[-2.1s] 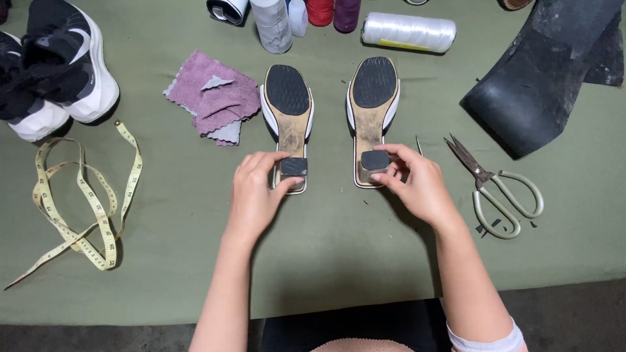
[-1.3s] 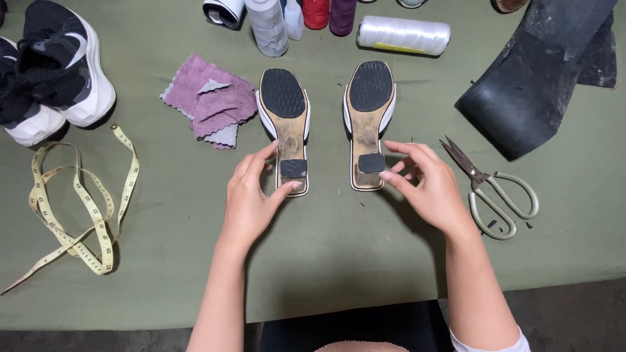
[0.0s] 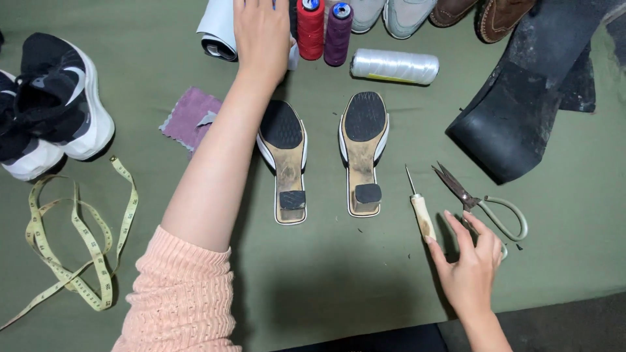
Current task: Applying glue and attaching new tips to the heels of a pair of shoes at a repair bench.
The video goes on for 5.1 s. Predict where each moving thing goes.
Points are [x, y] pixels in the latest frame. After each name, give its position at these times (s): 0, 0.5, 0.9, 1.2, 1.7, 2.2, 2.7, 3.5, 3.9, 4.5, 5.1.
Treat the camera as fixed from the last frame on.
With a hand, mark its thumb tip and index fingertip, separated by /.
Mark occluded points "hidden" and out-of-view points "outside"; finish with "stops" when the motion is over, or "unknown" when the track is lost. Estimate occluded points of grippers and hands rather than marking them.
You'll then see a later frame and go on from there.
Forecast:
scissors with pale green handles: [477, 207] [478, 187] [474, 168] stops
small translucent glue bottle: [293, 55] [293, 55] [300, 59] [300, 59] [305, 48] [360, 247] [369, 255] [387, 254] [382, 250] [392, 234] [390, 235]
right hand: [431, 241]/[448, 215] [481, 221]/[496, 204] [481, 202]/[496, 186] [467, 251]/[468, 237] [487, 242]/[489, 235] [369, 269]/[376, 231] [357, 264]/[364, 244] [369, 246]/[377, 242] [367, 247]/[379, 243] [377, 232]/[391, 232] [377, 232]/[388, 229]

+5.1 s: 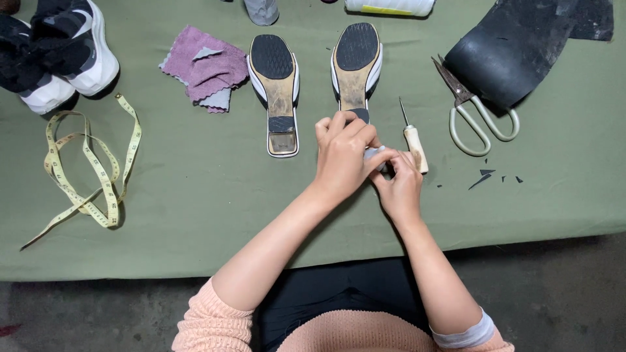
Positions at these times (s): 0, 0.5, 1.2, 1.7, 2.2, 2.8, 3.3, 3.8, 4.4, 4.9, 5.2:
small translucent glue bottle: [377, 159] [377, 160] [372, 160] [402, 166] [397, 160] [372, 156] [345, 136] [342, 129] [321, 115] [315, 112] [310, 115]
black rubber heel tip: [282, 124] [282, 124] [282, 124] [282, 124] [294, 126] [293, 122] [259, 121] [262, 126] [276, 131] stops
left hand: [390, 152]/[375, 146] [389, 148]/[381, 146] [329, 171]/[324, 165] [279, 140]/[273, 111] [299, 140]/[296, 114] [297, 129]/[298, 109] [259, 130]/[257, 116] [255, 125]/[266, 111] [266, 132]/[278, 117] [267, 128]/[281, 117] [265, 127]/[280, 118]
right hand: [368, 166]/[378, 161] [369, 165]/[380, 161] [361, 168]/[374, 153] [390, 171]/[403, 161] [387, 167]/[394, 157] [366, 159]/[373, 149] [336, 139]/[346, 128] [337, 123]/[339, 117] [311, 116]/[315, 104] [304, 115]/[308, 102] [299, 117]/[304, 104]

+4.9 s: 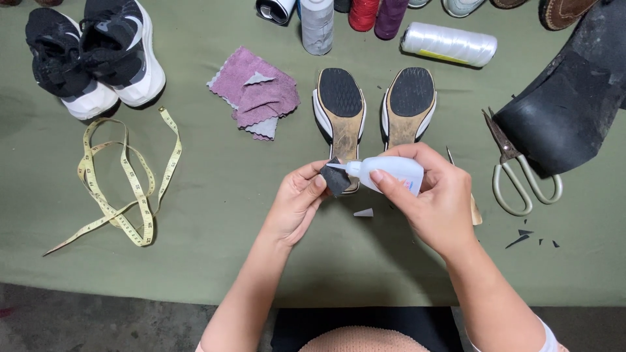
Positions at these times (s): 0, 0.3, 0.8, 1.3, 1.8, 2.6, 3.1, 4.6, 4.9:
scissors with pale green handles: [515, 161] [515, 161] [515, 161] [515, 161] [515, 161] [515, 161] [510, 162] [495, 184] [480, 177]
small translucent glue bottle: [388, 174] [385, 177] [383, 177] [384, 177] [416, 168] [411, 201] [422, 192] [420, 174] [411, 161]
black rubber heel tip: [335, 177] [335, 180] [335, 179] [335, 178] [312, 163] [303, 176] stops
left hand: [327, 175]/[338, 162] [327, 174]/[339, 164] [326, 175]/[337, 168] [329, 174]/[339, 169] [314, 175]/[308, 159] [412, 211]/[406, 188] [419, 188]/[431, 174] [431, 180]/[423, 162] [419, 169]/[413, 152]
right hand: [377, 175]/[382, 162] [373, 178]/[378, 165] [373, 179]/[379, 165] [371, 179]/[379, 165] [429, 153]/[412, 160] [475, 193]/[472, 184] [514, 201]/[533, 183] [469, 226]/[524, 191] [457, 207]/[510, 202]

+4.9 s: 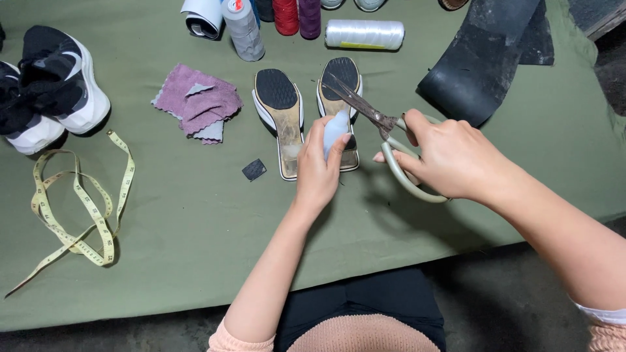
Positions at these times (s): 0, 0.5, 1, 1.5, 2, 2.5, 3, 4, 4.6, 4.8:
scissors with pale green handles: [393, 131] [373, 106] [457, 166] [392, 149] [380, 138] [382, 131] [382, 128] [387, 123] stops
small translucent glue bottle: [336, 130] [315, 121] [310, 134] [319, 138] [315, 135] [320, 133] [316, 134] [320, 126] stops
left hand: [343, 135]/[338, 123] [325, 122]/[315, 111] [319, 138]/[316, 121] [326, 142]/[322, 125] [323, 140]/[319, 124] [326, 137]/[325, 126] [323, 138]/[320, 126] [326, 134]/[319, 115] [327, 130]/[321, 116] [326, 129]/[320, 113]
right hand: [378, 159]/[421, 147] [364, 118]/[386, 143] [444, 178]/[470, 183] [382, 186]/[405, 143] [367, 176]/[395, 131] [385, 155]/[404, 157] [368, 160]/[398, 143] [370, 152]/[414, 135] [378, 140]/[417, 162] [378, 142]/[415, 159]

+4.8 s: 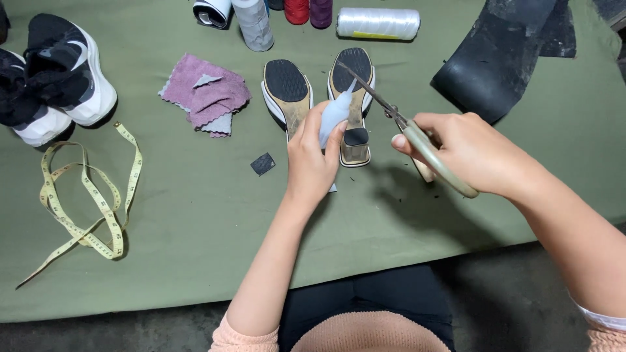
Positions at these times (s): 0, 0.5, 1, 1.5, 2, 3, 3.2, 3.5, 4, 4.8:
scissors with pale green handles: [404, 123] [404, 118] [404, 114] [401, 111] [399, 111] [399, 117] [401, 117] [461, 104] [470, 163] [470, 163]
small translucent glue bottle: [335, 116] [335, 114] [334, 115] [332, 115] [330, 115] [332, 116] [339, 115] [324, 121] [338, 139] [408, 166]
left hand: [340, 124]/[334, 108] [339, 121]/[333, 104] [337, 124]/[330, 105] [336, 124]/[329, 105] [334, 124]/[327, 105] [336, 124]/[329, 103] [338, 124]/[334, 103] [332, 128]/[330, 109] [344, 145]/[348, 123] [411, 181]/[409, 152]
right hand: [395, 140]/[434, 157] [385, 146]/[429, 129] [383, 144]/[427, 121] [380, 143]/[424, 121] [378, 145]/[420, 118] [378, 142]/[430, 130] [383, 139]/[430, 136] [442, 111]/[465, 141] [456, 165]/[489, 175] [408, 190]/[415, 156]

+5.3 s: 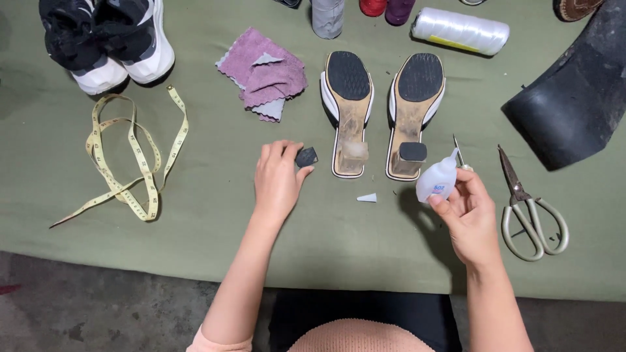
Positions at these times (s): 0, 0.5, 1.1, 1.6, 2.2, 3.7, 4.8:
small translucent glue bottle: [437, 181] [408, 163] [393, 152] [399, 142] [400, 134] [413, 139] [478, 178]
black rubber heel tip: [306, 157] [299, 142] [360, 133] [363, 129] [360, 128] [357, 121] [356, 136]
left hand: [307, 169]/[299, 149] [291, 142]/[296, 140] [351, 135]/[350, 133] [355, 131]/[353, 128] [351, 130]/[352, 127] [348, 122]/[348, 120] [341, 139]/[345, 136]
right hand: [434, 195]/[446, 172] [409, 179]/[416, 155] [397, 153]/[395, 139] [398, 145]/[398, 130] [401, 141]/[403, 123] [413, 146]/[418, 130] [487, 186]/[477, 171]

